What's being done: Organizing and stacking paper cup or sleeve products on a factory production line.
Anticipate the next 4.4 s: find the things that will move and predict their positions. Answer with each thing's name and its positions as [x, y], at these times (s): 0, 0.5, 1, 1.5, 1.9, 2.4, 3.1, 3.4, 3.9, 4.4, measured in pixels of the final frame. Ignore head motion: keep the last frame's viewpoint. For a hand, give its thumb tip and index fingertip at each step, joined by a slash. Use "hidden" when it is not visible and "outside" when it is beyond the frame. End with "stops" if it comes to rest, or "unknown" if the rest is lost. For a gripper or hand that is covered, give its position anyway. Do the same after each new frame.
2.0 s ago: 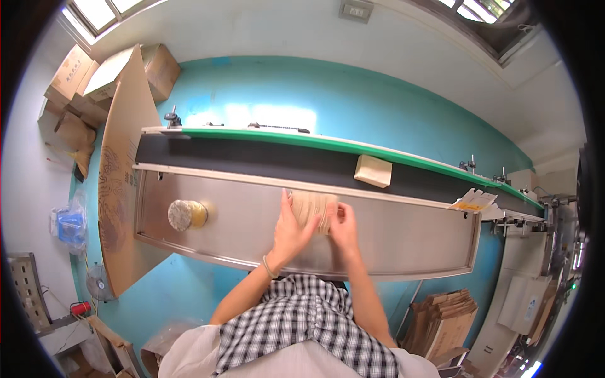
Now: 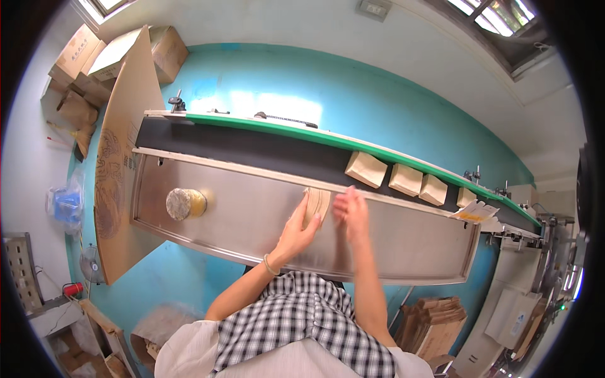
small stack of paper sleeves: [312, 205] [308, 187] [322, 155] [368, 214] hidden hidden hidden hidden hidden hidden
small stack of paper sleeves: [323, 206] [336, 197] [392, 168] [392, 168] hidden hidden hidden hidden hidden hidden
left hand: [318, 217]/[305, 193] [306, 207]/[302, 186] [312, 167]/[316, 145] [324, 320]/[330, 325] [249, 376]/outside outside outside [117, 372]/[117, 372] stops
right hand: [344, 193]/[344, 191] [338, 199]/[342, 190] [372, 201]/[371, 200] [322, 319]/[322, 315] outside [150, 376]/[151, 374] [109, 353]/[108, 347] [104, 351]/[102, 347] [102, 360]/[102, 361] [105, 361]/[107, 363]

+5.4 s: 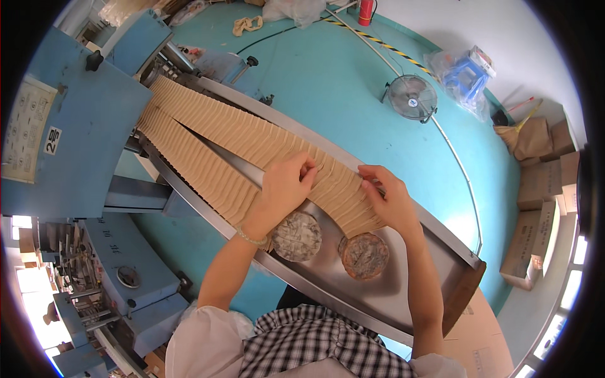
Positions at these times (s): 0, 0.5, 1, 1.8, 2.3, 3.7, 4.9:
left hand: [315, 170]/[311, 167] [313, 174]/[316, 171] [320, 179]/[316, 171] [315, 168]/[315, 166] [336, 187]/[321, 176] [336, 189]/[323, 179] [203, 217]/[217, 192]
right hand: [367, 183]/[363, 169] [355, 167]/[341, 156] [354, 170]/[340, 162] [354, 172]/[334, 162] [367, 168]/[356, 159] [382, 233]/[369, 197] [374, 210]/[348, 182]

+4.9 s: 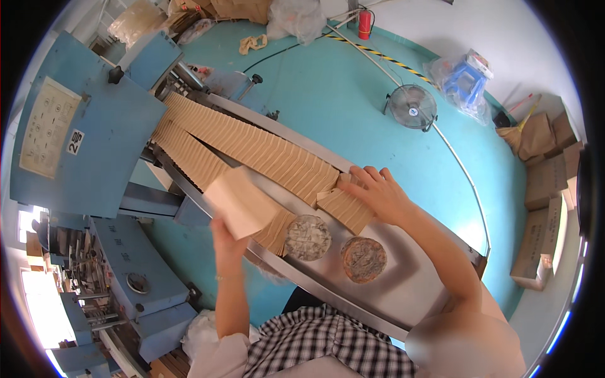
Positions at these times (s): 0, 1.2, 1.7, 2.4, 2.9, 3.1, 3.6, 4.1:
long row of folded brown paper sleeves: [274, 159] [270, 155] [273, 156] [279, 160] [289, 168] [294, 167] [292, 165] [325, 188]
left hand: [214, 215]/[227, 194] [332, 190]/[330, 184] [329, 198]/[332, 193] [340, 198]/[331, 202] [233, 123]/[216, 119] [227, 126]/[210, 122] [230, 123]/[218, 123] [276, 151]/[245, 131]
right hand: [372, 210]/[345, 183] [382, 206]/[351, 198] [380, 199]/[355, 171] [382, 220]/[386, 210] [369, 217]/[378, 207] [371, 214]/[380, 205] [369, 214]/[378, 204] [376, 231]/[396, 214]

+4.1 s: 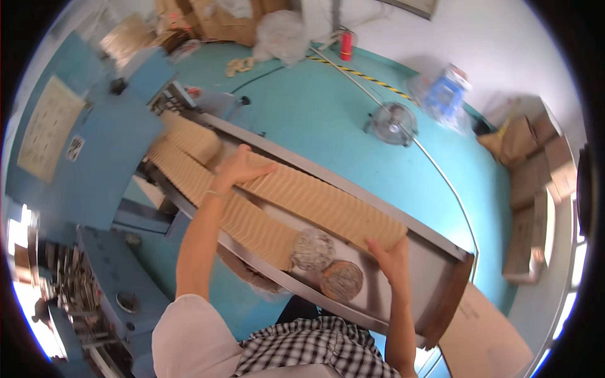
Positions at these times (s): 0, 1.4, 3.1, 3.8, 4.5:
long row of folded brown paper sleeves: [320, 203] [394, 241] [396, 233] [407, 241] [400, 237]
brown cylindrical weight: [341, 280] [262, 163] [227, 156] stops
folded brown paper sleeve: hidden hidden hidden [464, 278] [475, 302]
left hand: [272, 169]/[241, 150] [347, 217]/[342, 186] [349, 231]/[354, 185] [338, 223]/[343, 173] [342, 226]/[342, 179]
right hand: [370, 240]/[386, 225] [250, 168]/[257, 139] [417, 275]/[453, 241] [459, 285]/[470, 267] [475, 321]/[483, 315]

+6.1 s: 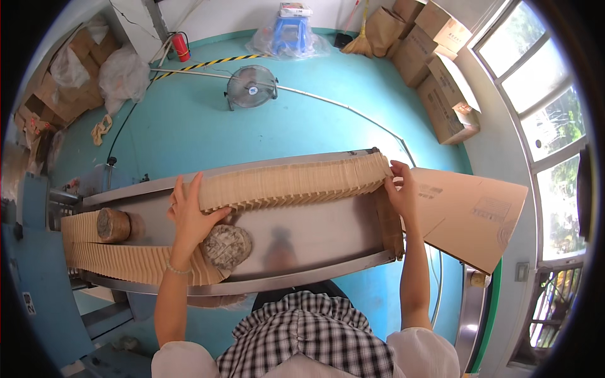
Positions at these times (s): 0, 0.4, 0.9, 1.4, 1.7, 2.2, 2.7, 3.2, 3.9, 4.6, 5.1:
long row of folded brown paper sleeves: [293, 183] [288, 183] [285, 183] [285, 183] [281, 187] [284, 184] [279, 181] [507, 276] [460, 329] [471, 319] [471, 314]
folded brown paper sleeve: [388, 170] [386, 169] [387, 170] [385, 196] [222, 338] hidden hidden hidden hidden hidden hidden
left hand: [226, 213]/[198, 175] [226, 212]/[198, 177] [227, 212]/[198, 175] [230, 210]/[201, 172] [229, 211]/[207, 170] [230, 217]/[203, 171] [242, 210]/[220, 174] [459, 271]/[518, 256] [462, 319]/[474, 304] [472, 300]/[479, 286] [467, 345]/[472, 340]
right hand: [390, 177]/[393, 163] [395, 175]/[396, 168] [391, 183]/[385, 173] [380, 227]/[380, 219] [227, 322]/[214, 317] [362, 208]/[386, 159] [329, 196]/[342, 156] [495, 289]/[527, 285] [454, 357]/[464, 355] [465, 347]/[462, 348] [466, 348]/[462, 346]

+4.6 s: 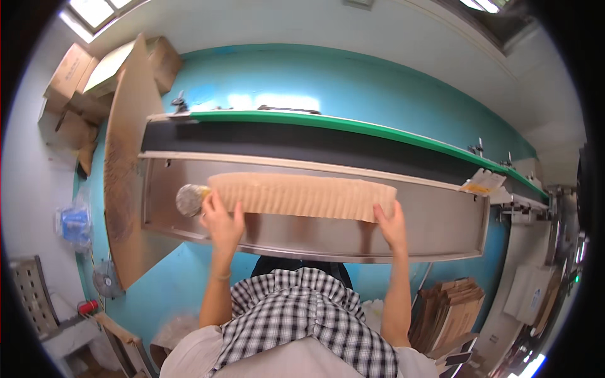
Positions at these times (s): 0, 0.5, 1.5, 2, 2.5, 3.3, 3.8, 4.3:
long row of folded brown paper sleeves: [301, 197] [291, 194] [286, 192] [279, 194] [276, 192] [271, 192] [269, 192] [264, 193]
small stack of paper sleeves: hidden [411, 189] [462, 146] [462, 146] [462, 146] hidden hidden hidden
small stack of paper sleeves: hidden hidden [383, 191] [416, 162] [416, 162] [416, 162] hidden hidden
small stack of paper sleeves: hidden hidden hidden [408, 168] [473, 150] stops
small stack of paper sleeves: hidden hidden hidden hidden [406, 166] [468, 147] stops
small stack of paper sleeves: hidden hidden hidden hidden hidden [354, 189] [392, 154] [392, 154]
small stack of paper sleeves: hidden hidden hidden hidden hidden hidden [348, 188] [385, 153]
left hand: [245, 206]/[221, 189] [368, 206]/[377, 179] [361, 208]/[367, 177] [356, 206]/[360, 178] [350, 208]/[353, 176] [346, 203]/[351, 171] [342, 204]/[344, 171] [336, 204]/[340, 173]
right hand: [373, 206]/[382, 200] [386, 196]/[378, 198] [384, 188]/[382, 186] [370, 193]/[368, 195] [362, 195]/[358, 196] [353, 184]/[353, 184] [347, 184]/[347, 183] [345, 180]/[344, 179]

